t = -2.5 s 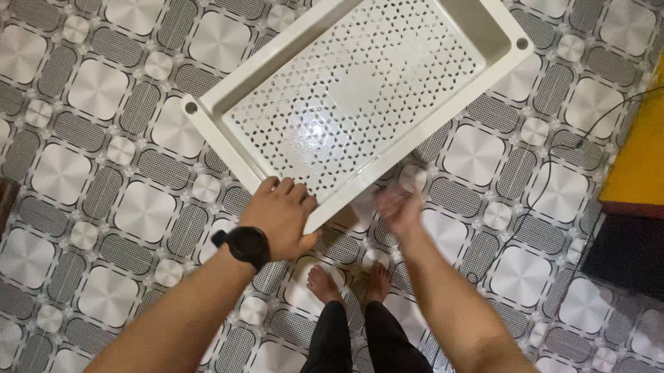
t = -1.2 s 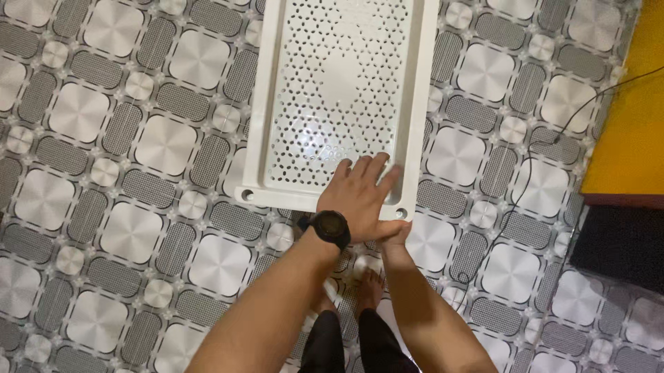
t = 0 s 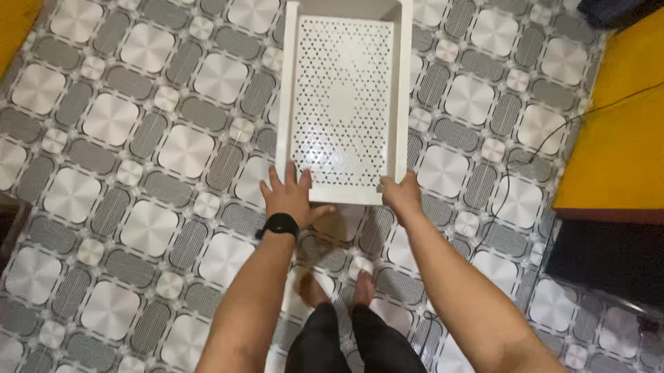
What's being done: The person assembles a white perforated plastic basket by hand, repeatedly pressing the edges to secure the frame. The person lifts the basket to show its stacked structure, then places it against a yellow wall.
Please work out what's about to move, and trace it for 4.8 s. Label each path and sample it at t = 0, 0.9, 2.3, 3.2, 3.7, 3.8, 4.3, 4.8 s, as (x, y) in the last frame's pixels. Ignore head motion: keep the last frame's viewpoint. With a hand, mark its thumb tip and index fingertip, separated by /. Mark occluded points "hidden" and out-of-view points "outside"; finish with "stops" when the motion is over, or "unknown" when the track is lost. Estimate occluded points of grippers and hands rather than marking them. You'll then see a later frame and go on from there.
white perforated plastic tiered basket rack: (343, 102) (360, 99) (365, 98) (360, 99) (358, 101) (357, 97) (361, 99) (352, 100)
left hand: (330, 209)/(304, 166) (324, 207)/(316, 185) (374, 249)/(364, 215) (330, 194)/(324, 190) (336, 211)/(321, 194) (343, 210)/(326, 195) (337, 215)/(323, 173) (349, 214)/(335, 192)
right hand: (389, 180)/(397, 174) (355, 162)/(364, 149) (347, 172)/(351, 191) (398, 173)/(399, 187) (426, 164)/(425, 182) (417, 162)/(416, 181) (332, 194)/(329, 206) (468, 143)/(465, 141)

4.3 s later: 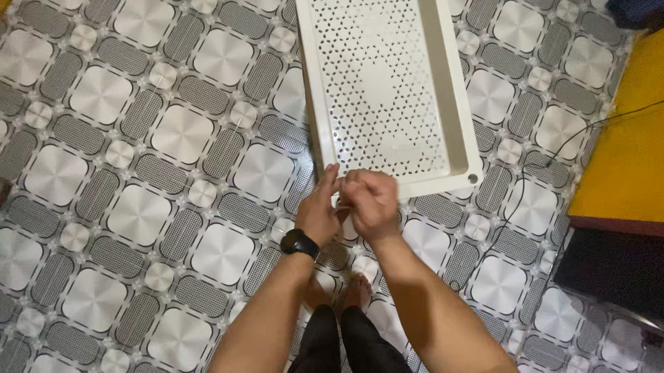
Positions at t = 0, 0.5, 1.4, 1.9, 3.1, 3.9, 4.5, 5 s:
white perforated plastic tiered basket rack: (380, 88) (367, 89) (358, 87) (362, 84) (361, 87) (343, 86) (351, 87) (351, 90)
left hand: (343, 209)/(332, 164) (356, 209)/(342, 184) (346, 193)/(348, 185) (358, 193)/(357, 189) (327, 216)/(330, 196) (317, 201)/(322, 196) (322, 203)/(324, 192) (322, 202)/(323, 192)
right hand: (345, 187)/(340, 200) (490, 141)/(487, 139) (421, 133)/(429, 125) (379, 170)/(387, 193) (352, 182)/(356, 200) (440, 153)/(438, 170) (334, 192)/(344, 207) (382, 175)/(396, 172)

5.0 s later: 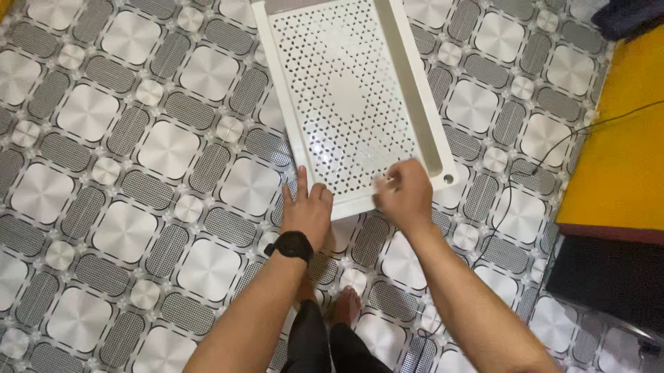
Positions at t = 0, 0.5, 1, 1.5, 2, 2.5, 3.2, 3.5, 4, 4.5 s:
white perforated plastic tiered basket rack: (349, 97) (378, 111) (407, 106) (378, 89) (371, 84) (383, 74) (383, 83) (384, 79) (388, 79) (399, 83)
left hand: (321, 208)/(322, 197) (433, 263)/(420, 212) (327, 225)/(317, 174) (323, 193)/(315, 158) (344, 205)/(331, 173) (325, 176)/(337, 165) (332, 176)/(334, 171) (331, 178)/(334, 172) (323, 156)/(317, 149) (331, 168)/(333, 166)
right hand: (380, 180)/(394, 177) (489, 129)/(504, 112) (398, 173)/(411, 154) (376, 138)/(387, 123) (341, 176)/(344, 161) (402, 160)/(418, 158) (434, 147)/(425, 160) (446, 146)/(446, 163) (415, 151)/(423, 168) (327, 162)/(329, 181)

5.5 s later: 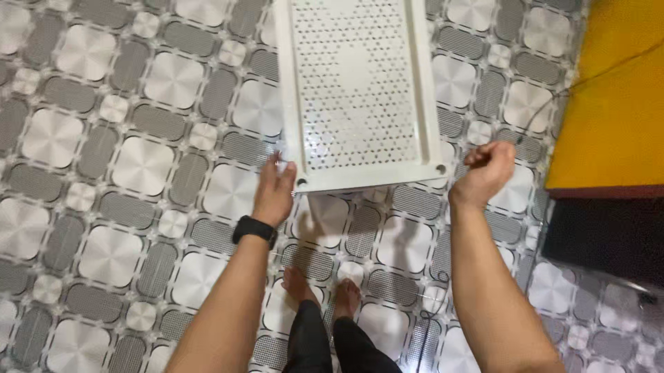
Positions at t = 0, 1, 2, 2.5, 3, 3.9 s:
white perforated plastic tiered basket rack: (355, 70) (342, 78) (325, 217) outside outside (149, 204)
left hand: (291, 162)/(275, 149) (433, 209)/(442, 172) (179, 111)/(203, 127) unknown
right hand: (487, 147)/(472, 150) (423, 189)/(405, 174) (513, 78)/(460, 66) unknown

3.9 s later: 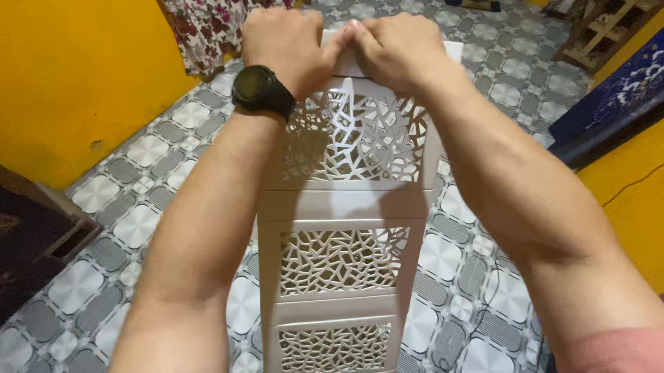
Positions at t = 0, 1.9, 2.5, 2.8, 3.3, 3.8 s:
white perforated plastic tiered basket rack: (345, 212) (338, 215) (321, 207) (291, 201) (305, 203) (336, 210)
left hand: (344, 32)/(312, 39) (413, 17)/(381, 47) (409, 27)/(384, 53) (433, 38)/(390, 51) (335, 66)/(281, 51) (362, 50)/(292, 27)
right hand: (353, 32)/(361, 46) (472, 14)/(468, 19) (407, 101)/(421, 46) (428, 90)/(429, 54) (440, 89)/(429, 45) (471, 54)/(458, 3)

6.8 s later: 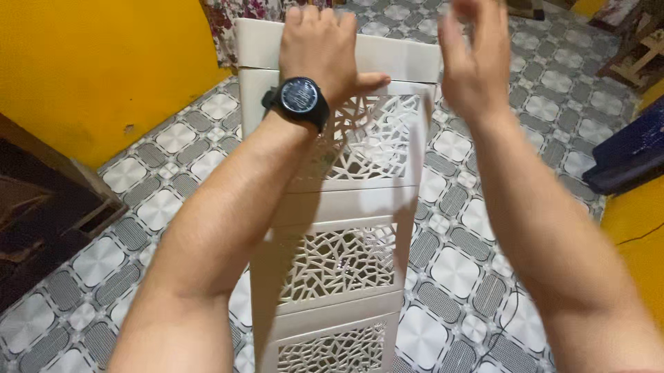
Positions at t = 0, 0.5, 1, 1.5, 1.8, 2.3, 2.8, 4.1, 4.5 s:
white perforated plastic tiered basket rack: (334, 207) (338, 221) (345, 204) (344, 207) (342, 204) (347, 199) (335, 204) (340, 282) (337, 289)
left hand: (386, 80)/(340, 30) (397, 108)/(358, 63) (409, 97)/(369, 46) (414, 102)/(371, 39) (419, 100)/(375, 42) (343, 10)/(307, 36) (338, 85)/(280, 41) outside/(309, 351) outside/(307, 372)
right hand: (451, 26)/(459, 10) (392, 63)/(389, 63) outside/(409, 1) (388, 37)/(390, 43) outside/(402, 12) (379, 44)/(379, 48) (447, 36)/(406, 65) (385, 369)/(388, 324) outside/(386, 335)

